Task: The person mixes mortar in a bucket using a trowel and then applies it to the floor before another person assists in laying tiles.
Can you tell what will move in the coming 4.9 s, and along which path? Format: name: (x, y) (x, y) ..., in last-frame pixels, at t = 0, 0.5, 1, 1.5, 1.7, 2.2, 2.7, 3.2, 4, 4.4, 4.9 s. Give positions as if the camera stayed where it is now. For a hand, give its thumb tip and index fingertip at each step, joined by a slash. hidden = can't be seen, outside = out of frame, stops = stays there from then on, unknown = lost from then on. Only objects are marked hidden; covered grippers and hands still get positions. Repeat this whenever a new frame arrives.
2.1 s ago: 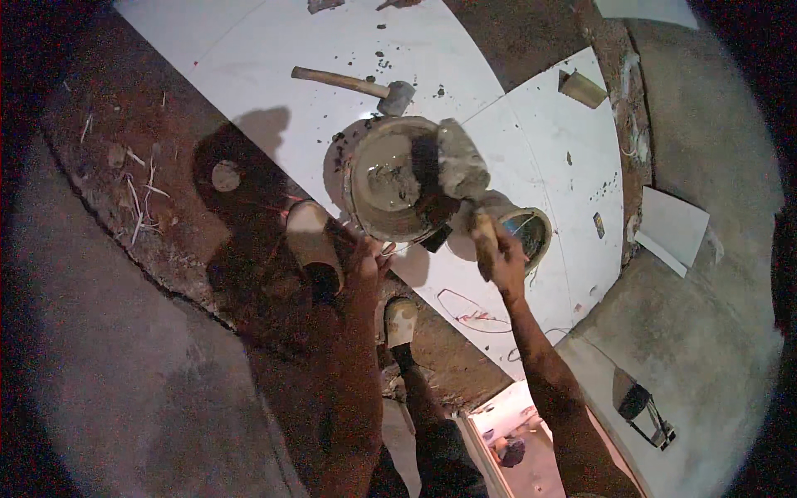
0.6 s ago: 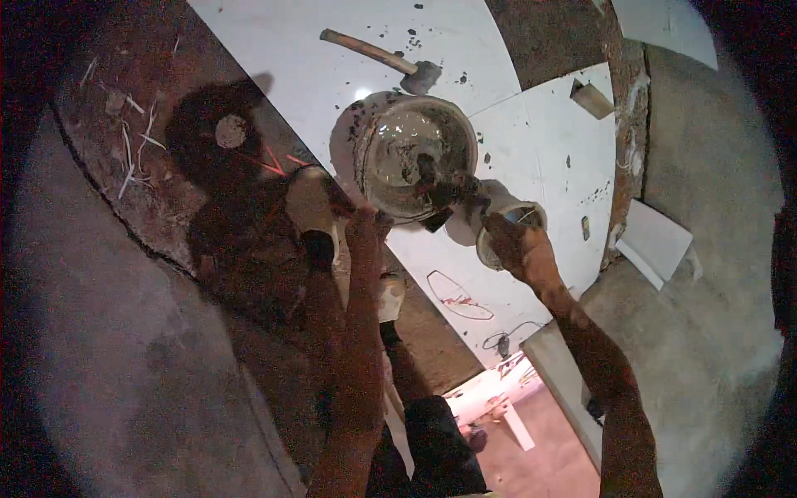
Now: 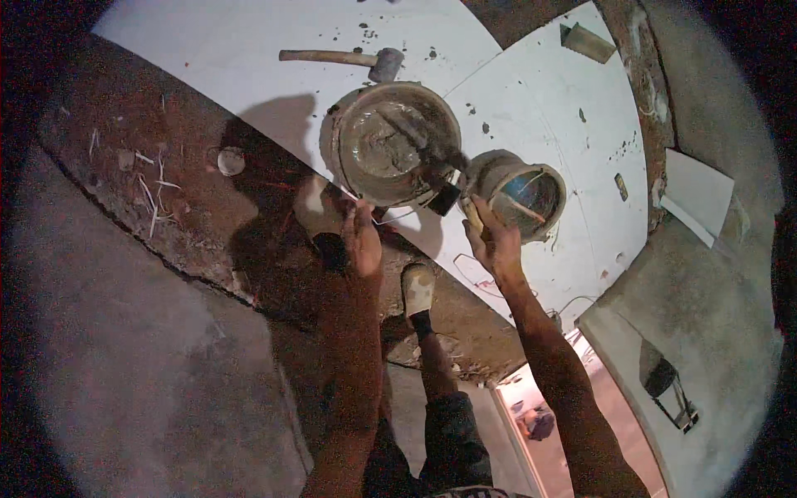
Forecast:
mortar bucket with wire handle: (396, 143) (408, 144) (407, 141) (387, 152) (397, 150) (380, 153) (386, 153) (374, 153) (388, 153) (379, 145) (378, 147)
wooden-handled trowel: (442, 162) (499, 231) (470, 180) (394, 219) (375, 227) (456, 193) (381, 225) (371, 202) (392, 199) (391, 185) (371, 190)
left hand: (356, 213)/(363, 206) (427, 118)/(410, 112) (440, 110)/(433, 108) (383, 103)/(377, 110) (388, 97)/(383, 106) (368, 97)/(364, 101) (362, 94)/(355, 99) (357, 100)/(345, 102) (380, 93)/(378, 108) (376, 96)/(375, 108) (397, 98)/(395, 110)
right hand: (472, 225)/(477, 200) (487, 291)/(501, 270) (487, 238)/(487, 212) (404, 255)/(399, 254) (388, 265)/(391, 254) (480, 240)/(486, 224) (407, 270)/(410, 267) (388, 248)/(386, 252) (406, 221)/(412, 227) (397, 207)/(402, 188) (376, 209)/(385, 191)

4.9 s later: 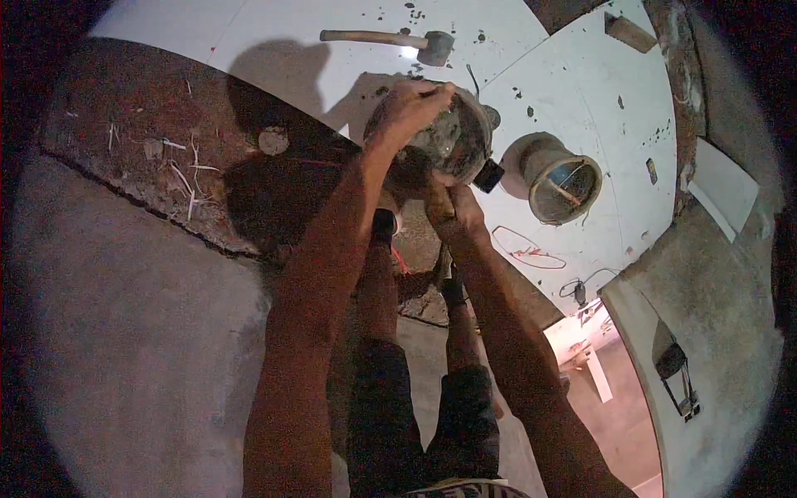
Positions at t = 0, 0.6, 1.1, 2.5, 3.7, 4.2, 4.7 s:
wooden-handled trowel: (423, 174) (443, 155) (462, 156) (459, 145) (465, 156) (468, 148) (454, 169)
left hand: (453, 91)/(449, 99) (419, 84)/(424, 93) (416, 86)/(418, 94) (414, 92)/(414, 94) (401, 99)/(408, 102) (413, 108)/(416, 108) (408, 104)/(413, 105)
right hand: (429, 194)/(437, 175) (460, 173)/(465, 162) (504, 186)/(508, 162) (455, 184)/(468, 170) (486, 178)/(488, 177) (500, 178)/(502, 164) (473, 193)/(474, 190)

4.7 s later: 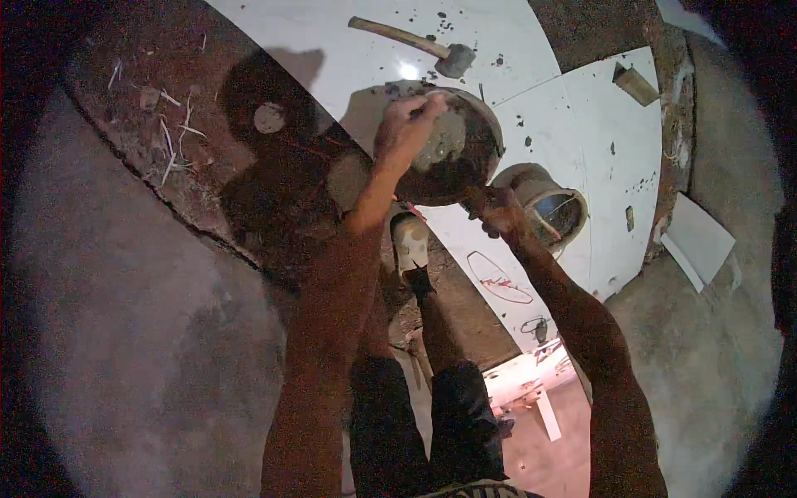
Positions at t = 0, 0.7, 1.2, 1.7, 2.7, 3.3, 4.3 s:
mortar bucket with wire handle: (446, 144) (459, 134) (453, 134) (446, 120) stops
wooden-handled trowel: (461, 181) (572, 205) (525, 152) (547, 159) (536, 114) (605, 114) (705, 144)
left hand: (441, 100)/(442, 105) (435, 87)/(435, 103) (415, 90)/(411, 105) (388, 103)/(394, 123) (380, 118)/(394, 138) (384, 125)/(391, 131) (401, 115)/(400, 120)
right hand: (475, 208)/(476, 205) (505, 202)/(507, 206) (483, 179)/(484, 173) (493, 172)/(500, 180) (503, 179)/(497, 179) (493, 169)/(483, 178) (508, 214)/(514, 199)

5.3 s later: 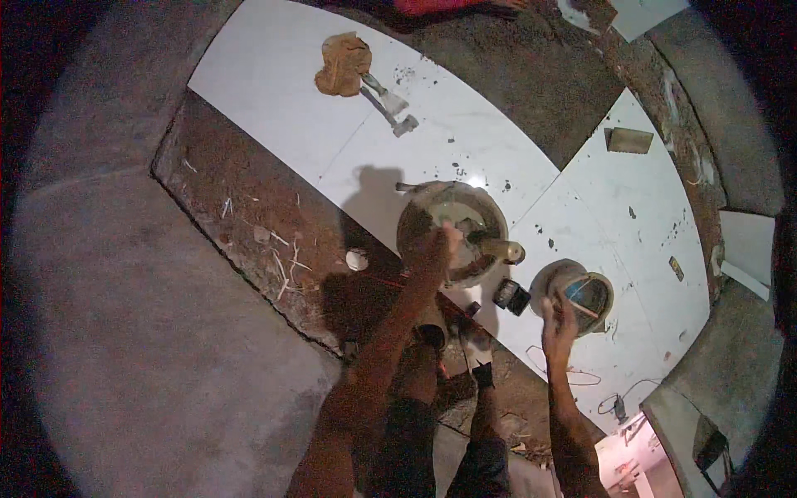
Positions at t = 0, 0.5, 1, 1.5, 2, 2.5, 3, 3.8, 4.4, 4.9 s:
mortar bucket with wire handle: (452, 232) (375, 165) (354, 160) stops
left hand: (449, 225)/(456, 238) (343, 139)/(366, 147) (325, 186)/(341, 194) (468, 393)/(465, 395) (563, 477)/(555, 474) outside outside/(603, 486) (570, 495)/(569, 480) (464, 441)/(465, 429) (457, 453)/(456, 437)
right hand: (550, 305)/(559, 293) (549, 445)/(555, 441) (525, 477)/(532, 470) (535, 496)/(541, 484) outside outside/(559, 495) outside outside outside outside

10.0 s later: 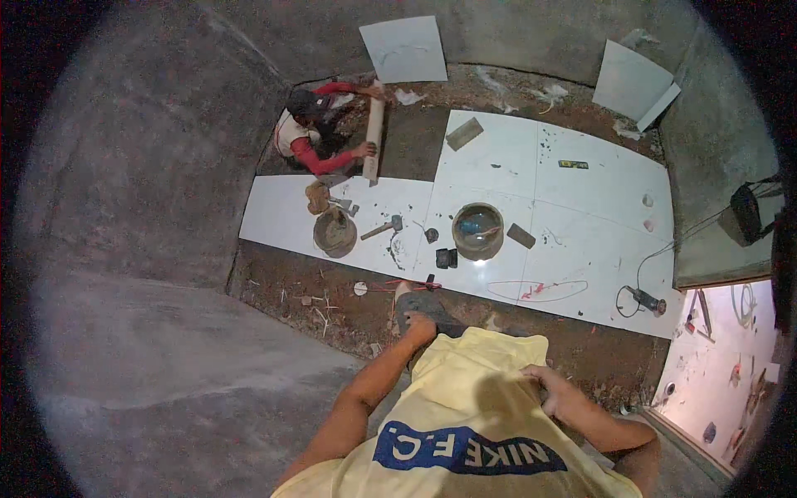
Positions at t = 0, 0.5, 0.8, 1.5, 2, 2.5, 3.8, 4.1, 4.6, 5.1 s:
right hand: (525, 375)/(521, 377) (524, 381)/(518, 374) (526, 394)/(520, 377) (525, 380)/(519, 379) (521, 395)/(517, 374) (524, 378)/(515, 378) (523, 384)/(516, 381) (522, 375)/(514, 381) stops

